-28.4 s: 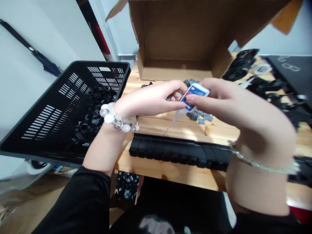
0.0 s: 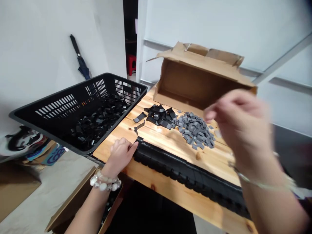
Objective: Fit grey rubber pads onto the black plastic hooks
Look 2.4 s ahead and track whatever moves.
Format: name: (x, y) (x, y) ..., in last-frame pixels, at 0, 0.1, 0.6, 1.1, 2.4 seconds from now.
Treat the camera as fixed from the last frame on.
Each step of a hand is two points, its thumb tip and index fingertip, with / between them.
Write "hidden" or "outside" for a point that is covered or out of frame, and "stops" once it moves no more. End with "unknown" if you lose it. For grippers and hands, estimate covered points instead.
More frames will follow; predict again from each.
black plastic hook: (137, 145) (137, 144) (129, 152) (156, 190) (195, 209)
left hand: (136, 142)/(132, 151) (136, 143)/(132, 152) (129, 154)/(127, 160) (158, 196)/(157, 181) (207, 228)/(194, 205)
right hand: (202, 105)/(195, 110) (184, 109)/(182, 117) (187, 133)/(186, 132) (192, 134)/(191, 136) outside

